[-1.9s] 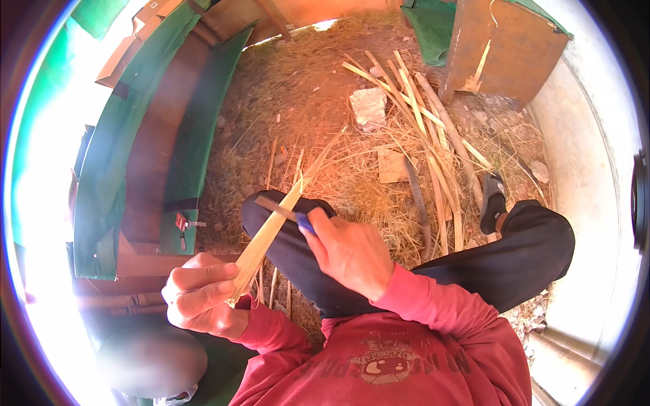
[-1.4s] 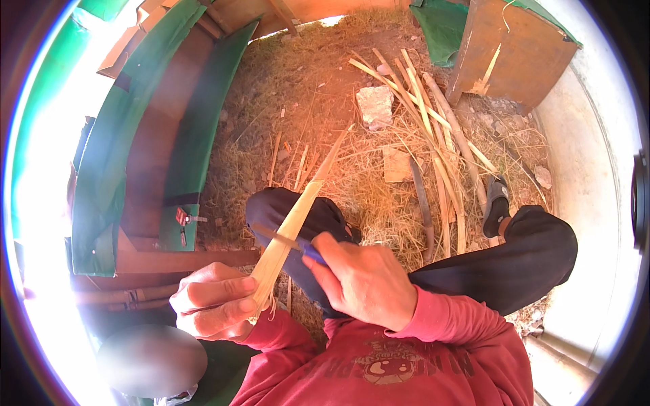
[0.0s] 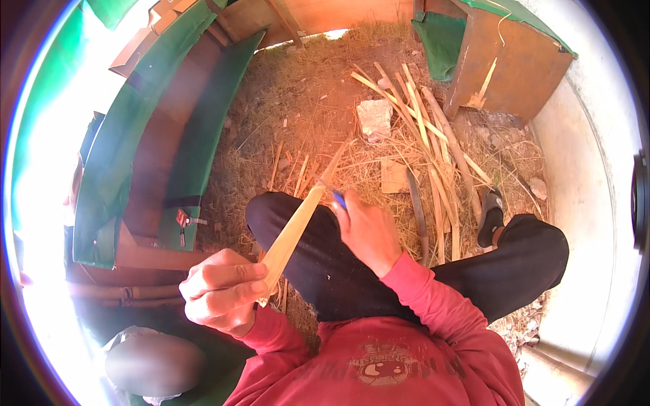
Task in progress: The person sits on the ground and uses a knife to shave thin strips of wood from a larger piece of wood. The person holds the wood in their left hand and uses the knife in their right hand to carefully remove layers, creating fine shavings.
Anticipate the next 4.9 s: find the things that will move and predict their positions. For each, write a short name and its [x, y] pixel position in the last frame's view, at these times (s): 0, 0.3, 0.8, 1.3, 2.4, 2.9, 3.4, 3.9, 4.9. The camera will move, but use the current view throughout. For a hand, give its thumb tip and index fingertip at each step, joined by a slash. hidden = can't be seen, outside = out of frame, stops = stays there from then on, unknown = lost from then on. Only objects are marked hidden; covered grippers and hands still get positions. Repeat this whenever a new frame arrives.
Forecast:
long pale wood strip: [304, 211] [289, 209] [280, 211] [280, 223] [275, 208] [274, 216] [294, 211] [285, 210] [291, 207]
small blue-handled knife: [332, 192] [300, 248] [273, 242] [286, 236] [286, 220] [281, 220] [370, 186] [289, 212] [285, 214]
left hand: [265, 287]/[257, 284] [254, 260]/[230, 262] [243, 260]/[219, 267] [248, 265]/[227, 271] [223, 257]/[204, 266] [232, 262]/[214, 272] [243, 261]/[221, 267] [236, 264]/[217, 272] [229, 260]/[209, 269]
right hand: [340, 208]/[350, 203] [305, 261]/[316, 251] [297, 267]/[306, 257] [303, 241]/[316, 232] [297, 244]/[308, 236] [302, 231]/[313, 222] [371, 194]/[373, 193] [300, 238]/[312, 228] [307, 219]/[317, 210]

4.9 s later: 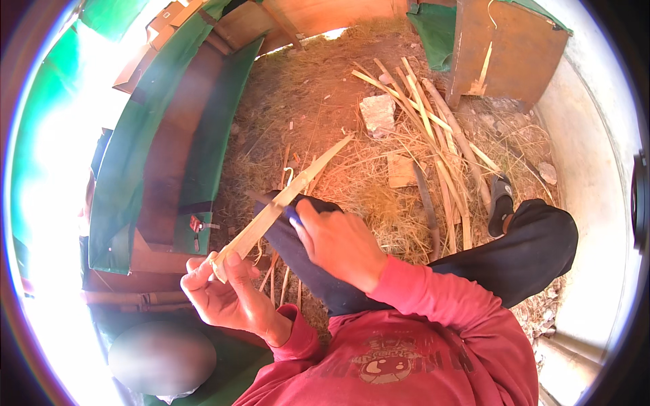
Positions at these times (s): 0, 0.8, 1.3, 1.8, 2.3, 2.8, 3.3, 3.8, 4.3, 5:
long pale wood strip: [283, 199] [277, 200] [274, 202] [280, 201] [281, 209] [278, 204] [277, 211] [272, 213] [279, 206] [284, 200]
small blue-handled knife: [285, 209] [264, 231] [287, 206] [297, 191] [311, 180] [321, 171] [279, 232] [285, 227] [339, 181] [304, 207]
left hand: [228, 251]/[210, 260] [226, 255]/[207, 265] [223, 253]/[207, 265] [227, 255]/[207, 264] [238, 252]/[218, 260] [238, 256]/[217, 260] [240, 256]/[224, 257] [243, 256]/[225, 257] [243, 241]/[228, 239] [246, 250]/[229, 252]
right hand: [307, 213]/[317, 203] [283, 248]/[297, 238] [297, 225]/[309, 219] [307, 209]/[317, 202] [320, 197]/[327, 189] [332, 186]/[341, 182] [297, 240]/[311, 235] [301, 244]/[314, 238] [335, 195]/[344, 191] [316, 218]/[325, 208]

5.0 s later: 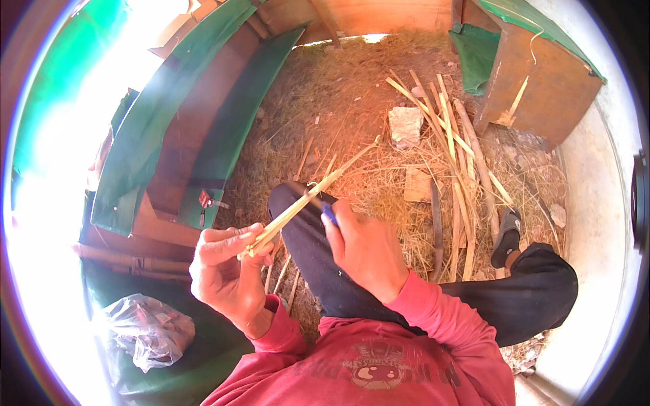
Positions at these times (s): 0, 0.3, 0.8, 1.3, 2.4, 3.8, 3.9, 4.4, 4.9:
long pale wood strip: [308, 197] [312, 197] [325, 195] [309, 202] [320, 203] [312, 204] [313, 207] [315, 200] [313, 201]
small blue-handled knife: [322, 206] [326, 200] [409, 186] [313, 215] [337, 195] [310, 227] [301, 244] [336, 199] [335, 200]
left hand: [261, 239]/[243, 238] [261, 238]/[242, 239] [264, 244]/[245, 242] [250, 248]/[240, 249] [251, 246]/[249, 248] [257, 265]/[247, 257] [255, 264]/[246, 257] [250, 259]/[237, 251] [244, 255]/[232, 253]
right hand: [332, 219]/[342, 211] [336, 210]/[348, 204] [396, 191]/[402, 190] [327, 230]/[340, 224] [343, 217]/[353, 210] [322, 247]/[333, 239] [320, 252]/[332, 243] [335, 216]/[347, 215] [345, 214]/[355, 213]

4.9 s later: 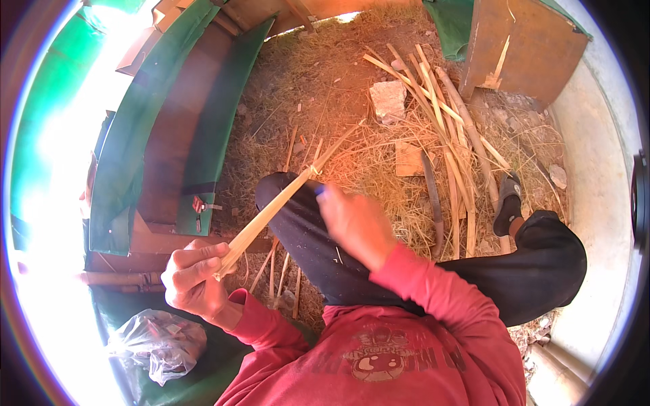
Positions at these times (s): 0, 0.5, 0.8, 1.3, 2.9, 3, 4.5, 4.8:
long pale wood strip: [285, 194] [284, 191] [284, 193] [281, 194] [273, 207] stops
small blue-handled knife: [317, 188] [345, 166] [283, 223] [310, 184] [289, 221] [299, 210] [306, 198] [298, 202]
right hand: [329, 201]/[340, 199] [344, 182]/[355, 179] [297, 232]/[308, 223] [319, 204]/[328, 196] [302, 230]/[311, 219] [307, 224]/[316, 215] [309, 208]/[322, 203] [306, 216]/[319, 209]

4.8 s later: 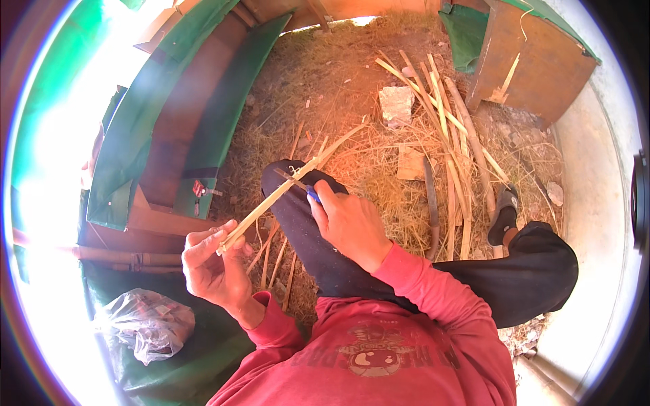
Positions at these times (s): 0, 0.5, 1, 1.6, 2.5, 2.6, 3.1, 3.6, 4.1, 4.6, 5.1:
long pale wood strip: [288, 183] [297, 188] [312, 188] [295, 181] [291, 178] [279, 187] [282, 191] [284, 196] [284, 190] [293, 185] [297, 186]
small blue-handled knife: [306, 188] [301, 191] [406, 168] [384, 158] [393, 161] [356, 148] [307, 189] [328, 175] [328, 178] [318, 182] [391, 148]
left hand: [238, 236]/[218, 233] [246, 236]/[231, 234] [260, 243]/[244, 244] [246, 241]/[228, 239] [250, 223]/[235, 218] [248, 224]/[230, 221] [247, 232]/[228, 241] [246, 235]/[231, 243] [251, 241]/[227, 244] [245, 241]/[222, 245] [252, 245]/[231, 249]
right hand: [313, 201]/[325, 196] [320, 198]/[332, 192] [398, 166]/[403, 167] [385, 172]/[391, 170] [390, 175]/[394, 174] [355, 160]/[361, 164] [319, 203]/[328, 198] [336, 189]/[343, 183] [332, 188]/[342, 184] [331, 186]/[339, 180] [387, 156]/[397, 151]

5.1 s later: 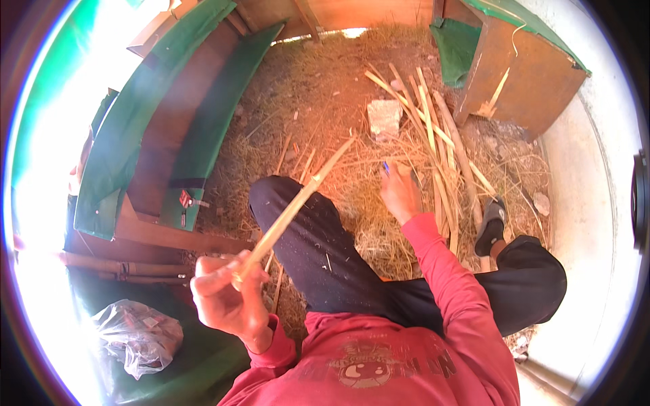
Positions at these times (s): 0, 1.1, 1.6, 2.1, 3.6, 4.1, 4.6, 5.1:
long pale wood strip: [297, 203] [295, 188] [287, 190] [294, 194] [282, 203] [291, 204] [291, 200] [291, 205]
small blue-handled knife: [385, 163] [336, 177] [373, 159] [353, 173] [293, 219] [294, 236] [295, 219] [300, 211]
left hand: [249, 260]/[229, 265] [246, 254]/[223, 253] [242, 252]/[218, 250] [259, 249]/[229, 250] [244, 253]/[224, 252] [249, 254]/[231, 252] [254, 249]/[228, 249] [251, 248]/[230, 250]
right hand: [381, 171]/[390, 167] [336, 187]/[346, 182] [370, 171]/[375, 169] [356, 184]/[362, 183] [306, 236]/[317, 230] [301, 243]/[314, 235] [309, 232]/[316, 224] [315, 223]/[322, 217]

